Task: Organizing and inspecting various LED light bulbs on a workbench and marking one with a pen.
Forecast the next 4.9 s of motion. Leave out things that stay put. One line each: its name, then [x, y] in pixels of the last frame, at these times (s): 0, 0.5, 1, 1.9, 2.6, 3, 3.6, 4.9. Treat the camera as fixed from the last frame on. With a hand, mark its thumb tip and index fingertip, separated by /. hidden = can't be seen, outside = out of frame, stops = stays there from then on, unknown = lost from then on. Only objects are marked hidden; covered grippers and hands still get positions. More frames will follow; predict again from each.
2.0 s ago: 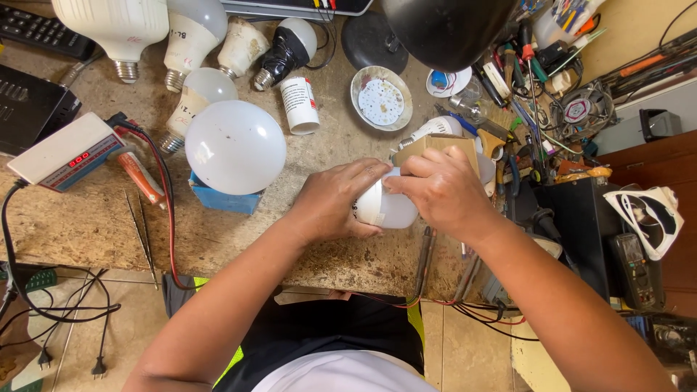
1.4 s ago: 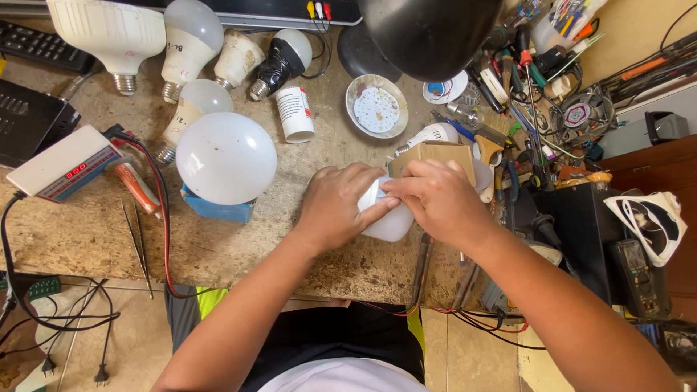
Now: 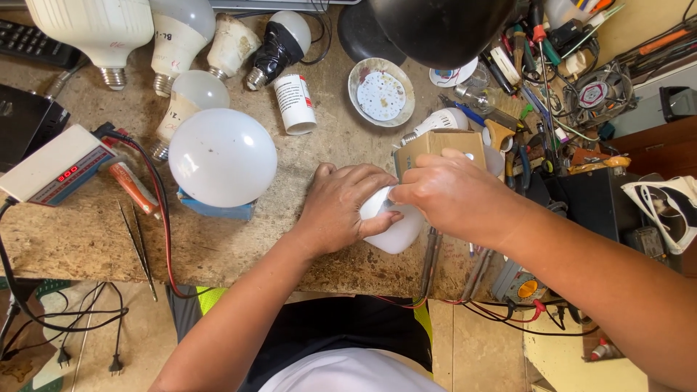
white cylindrical LED bulb: [390, 220] [389, 220] [388, 220] [387, 219] [387, 211] [389, 208] [394, 196] [397, 184]
left hand: [396, 218]/[394, 184] [397, 220]/[393, 184] [397, 221]/[393, 182] [391, 209]/[393, 182] [398, 239]/[394, 180] [395, 249]/[397, 177] [398, 232]/[391, 168] [391, 222]/[383, 155]
right hand: [398, 201]/[401, 205] [397, 200]/[399, 206] [400, 198]/[402, 207] [405, 211]/[397, 203] [400, 209]/[392, 206] [395, 213]/[394, 208] [410, 213]/[396, 203] [405, 207]/[394, 193]

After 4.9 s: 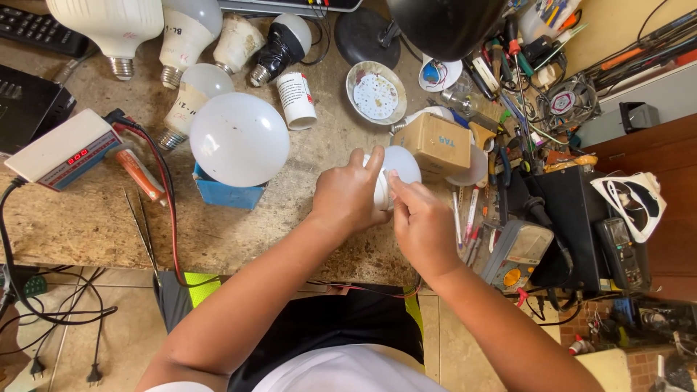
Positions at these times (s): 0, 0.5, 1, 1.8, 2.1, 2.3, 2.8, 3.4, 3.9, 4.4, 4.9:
white cylindrical LED bulb: [390, 177] [389, 185] [370, 188] [379, 189] [385, 195] [381, 197] [376, 201] stops
white pen with blue end: [456, 218] hidden hidden hidden hidden [489, 248] [537, 217] [501, 178] [488, 166] [485, 154] [486, 157]
left hand: [384, 213]/[377, 150] [387, 219]/[377, 158] [360, 228]/[377, 156] [362, 225]/[385, 179] [383, 237]/[384, 170] [395, 222]/[377, 171] [389, 208]/[375, 166] [384, 213]/[374, 168] stops
right hand: [399, 197]/[388, 183] [409, 190]/[395, 185] [454, 210]/[447, 189] [453, 218]/[455, 213] [456, 221]/[456, 213] [462, 233]/[451, 223] [457, 215]/[449, 190] [408, 200]/[403, 193] [405, 197]/[401, 190] [406, 193]/[398, 188] [408, 198]/[403, 191]

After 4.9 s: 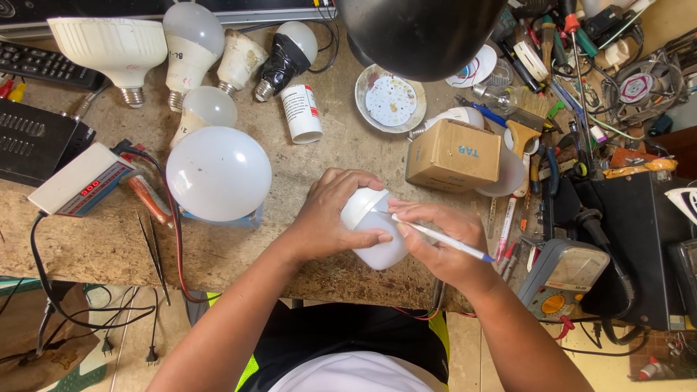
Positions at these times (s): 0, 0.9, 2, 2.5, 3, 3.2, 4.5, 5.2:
white cylindrical LED bulb: [374, 226] [388, 208] [388, 211] [387, 210] stops
left hand: [385, 241]/[379, 189] [370, 254]/[366, 179] [377, 253]/[367, 179] [370, 250]/[369, 175] [369, 176]/[377, 174] [369, 179]/[379, 178] stops
right hand: [405, 230]/[401, 222] [405, 233]/[407, 221] [408, 232]/[407, 222] [405, 225]/[405, 216] [405, 215]/[404, 209] [408, 218]/[407, 213] [413, 228]/[412, 222] [412, 231]/[410, 225]

